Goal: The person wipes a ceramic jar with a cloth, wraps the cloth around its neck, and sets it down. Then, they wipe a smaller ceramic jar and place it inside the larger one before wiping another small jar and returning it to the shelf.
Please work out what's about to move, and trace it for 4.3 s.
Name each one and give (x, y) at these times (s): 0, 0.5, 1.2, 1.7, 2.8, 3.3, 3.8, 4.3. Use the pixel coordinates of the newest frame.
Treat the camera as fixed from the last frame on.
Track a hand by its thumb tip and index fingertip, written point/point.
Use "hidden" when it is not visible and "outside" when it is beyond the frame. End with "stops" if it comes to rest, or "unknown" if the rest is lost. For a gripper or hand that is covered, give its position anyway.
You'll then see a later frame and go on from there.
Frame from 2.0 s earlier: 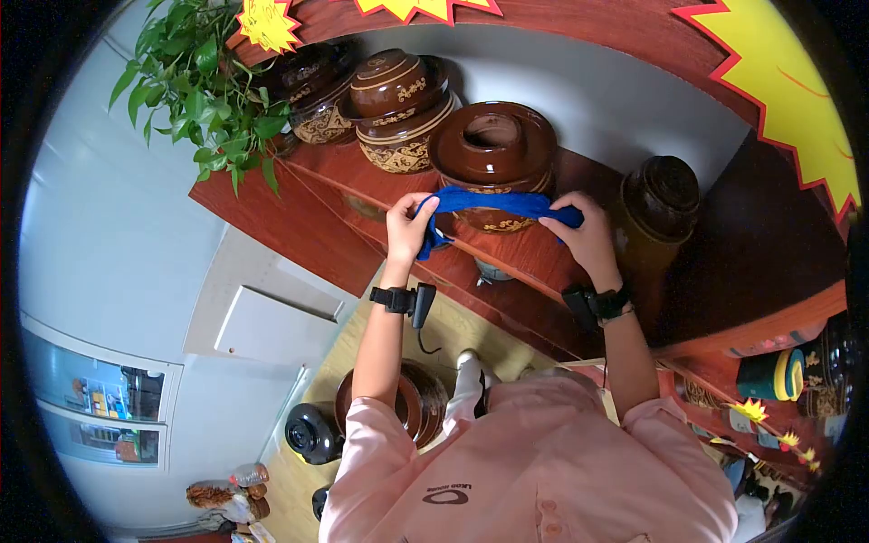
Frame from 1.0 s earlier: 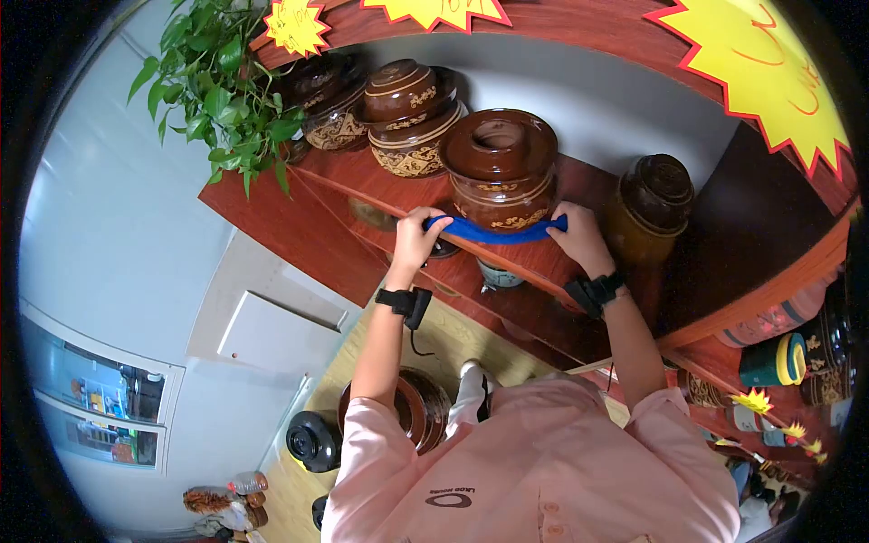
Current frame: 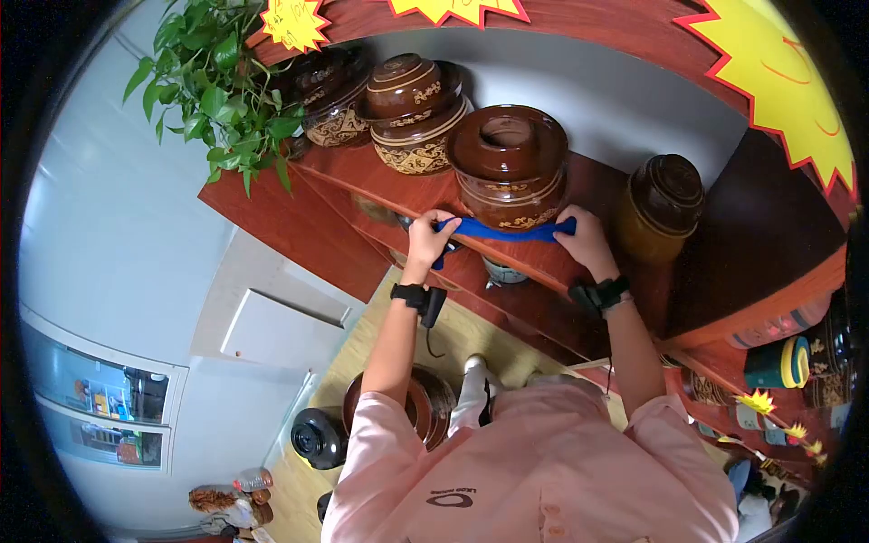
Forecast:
blue cloth: (506, 233) (504, 224) (516, 221) (505, 193) (509, 186) (505, 196) (510, 200) (505, 227)
left hand: (455, 219)/(450, 217) (442, 137)/(456, 164) (490, 170)/(495, 188) (440, 202)/(434, 192) (440, 197)/(437, 192) (437, 184)/(434, 180) (451, 197)/(451, 198) (456, 213)/(453, 214)
right hand: (556, 232)/(562, 221) (546, 156)/(556, 145) (557, 119)/(551, 119) (573, 195)/(575, 175) (568, 185)/(573, 180) (569, 185)/(572, 181) (562, 200)/(565, 201) (558, 219)/(558, 216)

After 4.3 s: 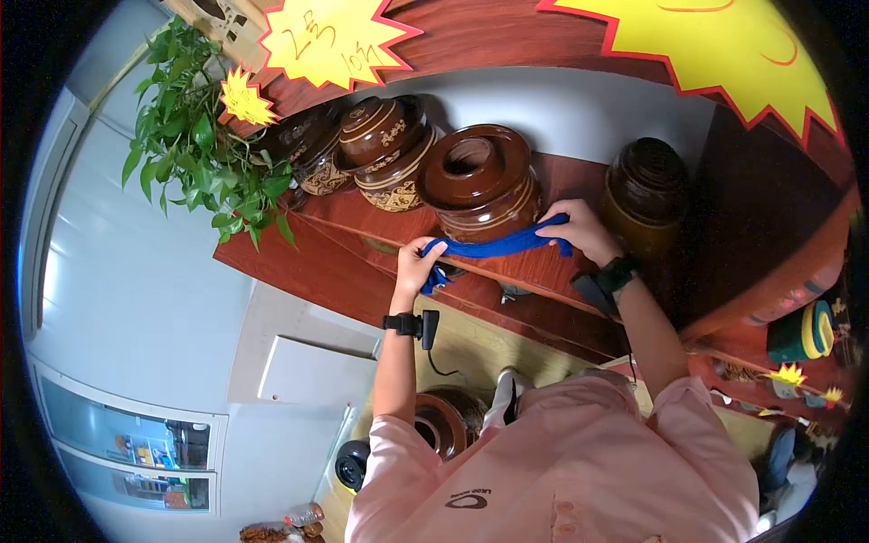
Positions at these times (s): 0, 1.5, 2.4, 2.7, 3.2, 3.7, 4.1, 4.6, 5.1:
blue cloth: (492, 248) (485, 237) (466, 249) (475, 246) (498, 240) (489, 244) (462, 233) (487, 211) (483, 214)
left hand: (444, 243)/(442, 243) (435, 234)/(433, 234) (407, 182)/(433, 207) (429, 193)/(439, 215) (469, 200)/(485, 220) (453, 274)/(458, 249) (412, 236)/(411, 227) (443, 214)/(434, 207) (432, 204)/(428, 207)
right hand: (540, 232)/(540, 228) (527, 236)/(533, 232) (507, 184)/(525, 167) (526, 170)/(528, 162) (536, 134)/(532, 130) (536, 187)/(543, 173) (522, 243)/(522, 220) (552, 199)/(557, 190) (523, 214)/(536, 215)

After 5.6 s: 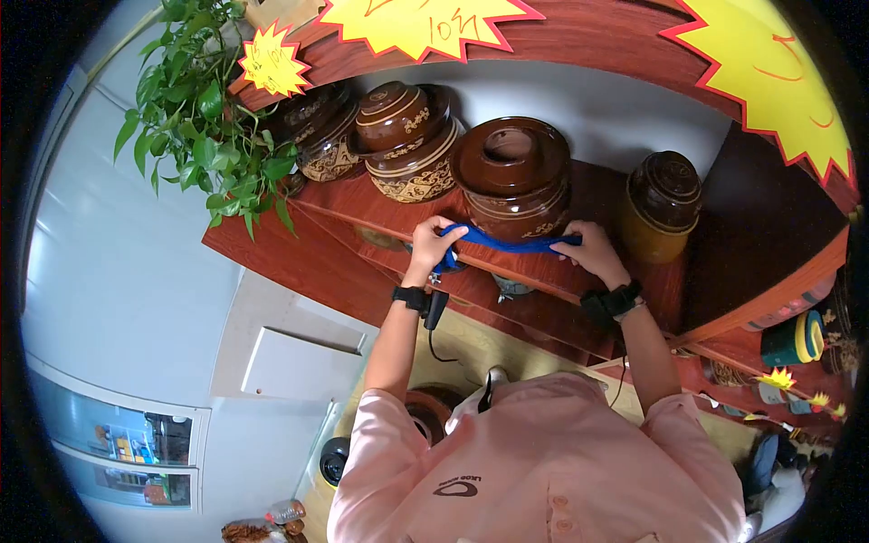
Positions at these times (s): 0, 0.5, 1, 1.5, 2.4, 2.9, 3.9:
blue cloth: (505, 246) (511, 246) (501, 214) (506, 218) (505, 249) (502, 215) (495, 240)
left hand: (464, 227)/(456, 228) (466, 221)/(456, 219) (444, 184)/(440, 183) (457, 192)/(459, 199) (467, 227)/(460, 229) (448, 184)/(443, 180) (452, 212)/(456, 193)
right hand: (552, 244)/(563, 244) (554, 242)/(566, 240) (555, 216)/(570, 214) (547, 231)/(559, 232) (550, 258)/(556, 247) (542, 229)/(540, 204) (532, 264)/(513, 242)

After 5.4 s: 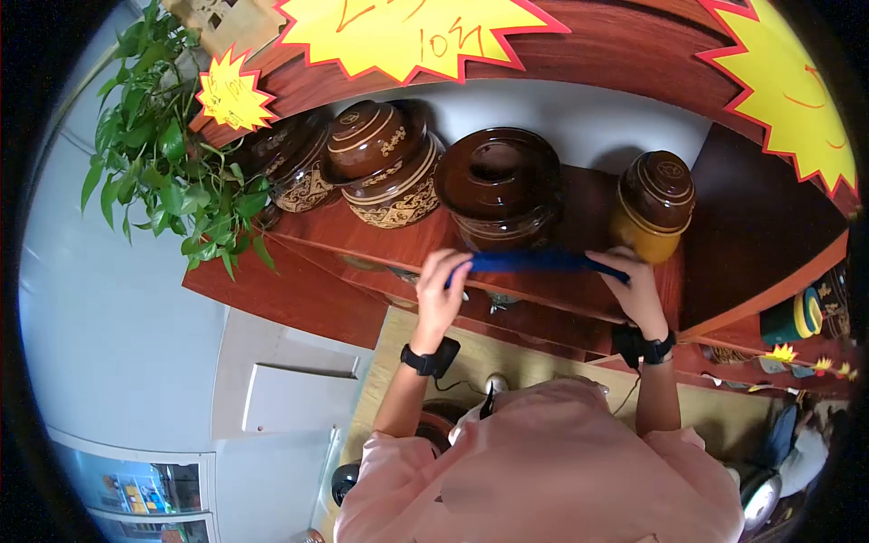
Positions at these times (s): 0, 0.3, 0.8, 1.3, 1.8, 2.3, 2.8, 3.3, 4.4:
blue cloth: (532, 261) (592, 279) stops
left hand: (467, 264)/(466, 255) (553, 286)/(556, 266) (546, 276)/(549, 267) (539, 274)/(540, 269) (538, 275)/(538, 271) (539, 274)/(539, 267) (540, 275)/(539, 269) (539, 276)/(539, 270) (514, 274)/(514, 270)
right hand: (603, 273)/(591, 249) (626, 288)/(626, 262) (659, 262)/(671, 237) (640, 199)/(688, 154) (640, 203)/(680, 156) (642, 202)/(680, 163) (646, 200)/(684, 167) (645, 195)/(679, 163) (660, 174)/(691, 158)

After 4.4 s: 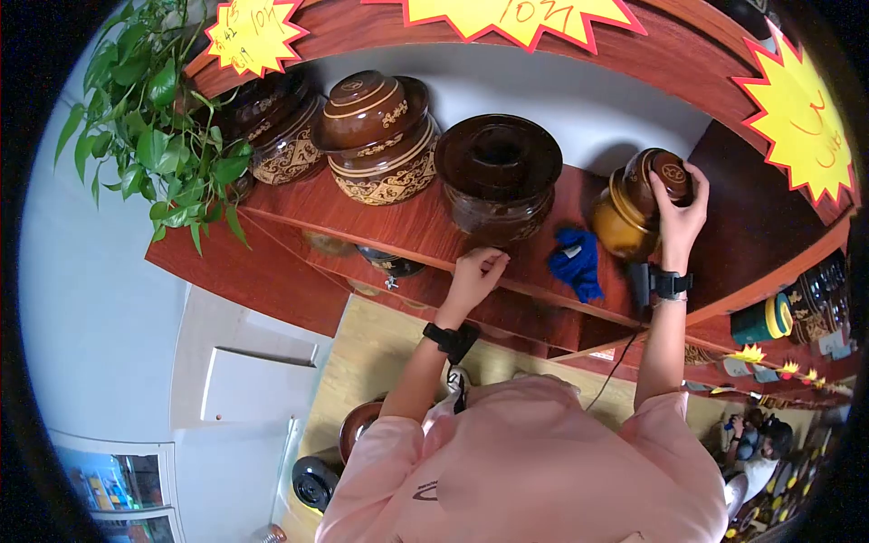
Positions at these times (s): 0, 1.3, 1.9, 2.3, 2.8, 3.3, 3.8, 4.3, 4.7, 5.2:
large dark brown ceramic jar: (498, 179) (498, 179) (498, 179) (498, 179) (498, 179) (498, 179) (498, 179) (501, 190) (501, 190) (519, 177)
brown bowl-shaped ceramic lid: (656, 182) (541, 139) (505, 145) (504, 147) (501, 150) (494, 151) (503, 149) (501, 151) (502, 150) (523, 139)
left hand: (502, 260)/(502, 256) (454, 243)/(456, 240) (454, 247)/(456, 242) (455, 245)/(455, 243) (454, 246)/(455, 243) (454, 247)/(455, 242) (472, 248)/(444, 213) (483, 240)/(444, 199) (484, 240)/(441, 197) (502, 226)/(457, 185)
right hand: (656, 175)/(685, 165) (534, 133)/(560, 101) (492, 143)/(512, 108) (488, 150)/(507, 113) (487, 151)/(503, 117) (482, 147)/(502, 114) (528, 236)/(567, 204) (513, 246)/(553, 207) (516, 243)/(554, 203) (531, 226)/(563, 188)

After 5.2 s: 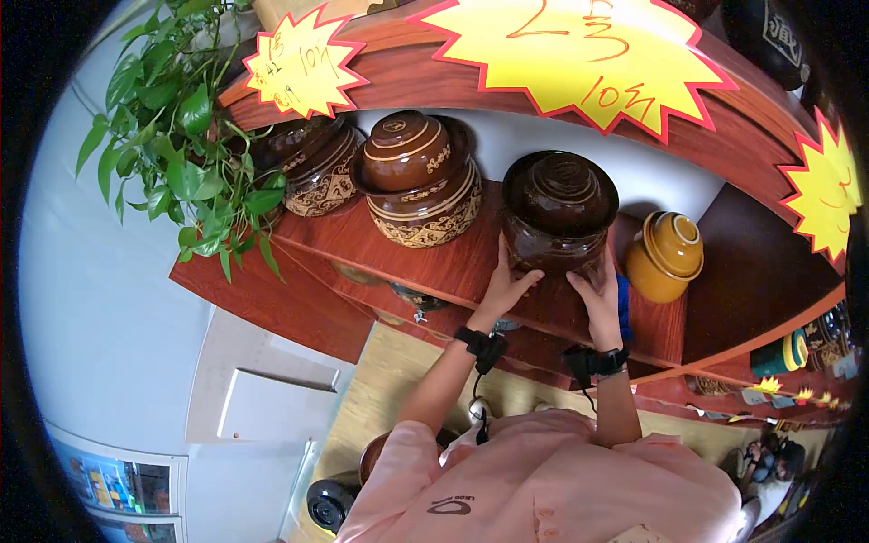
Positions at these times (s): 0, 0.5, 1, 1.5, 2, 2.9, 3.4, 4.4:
blue cloth: (622, 304) (622, 304) (622, 304) (600, 295) (573, 286) stops
left hand: (539, 272)/(495, 230) (558, 265)/(508, 216) (560, 267)/(509, 216) (534, 274)/(515, 230) (459, 236)/(459, 223) (429, 131)/(398, 116) (426, 129)/(400, 118) (389, 132)/(347, 125)
right hand: (570, 276)/(599, 237) (579, 266)/(608, 231) (577, 284)/(602, 248) (589, 314)/(608, 283) (574, 315)/(575, 291) (566, 309)/(571, 285) stops

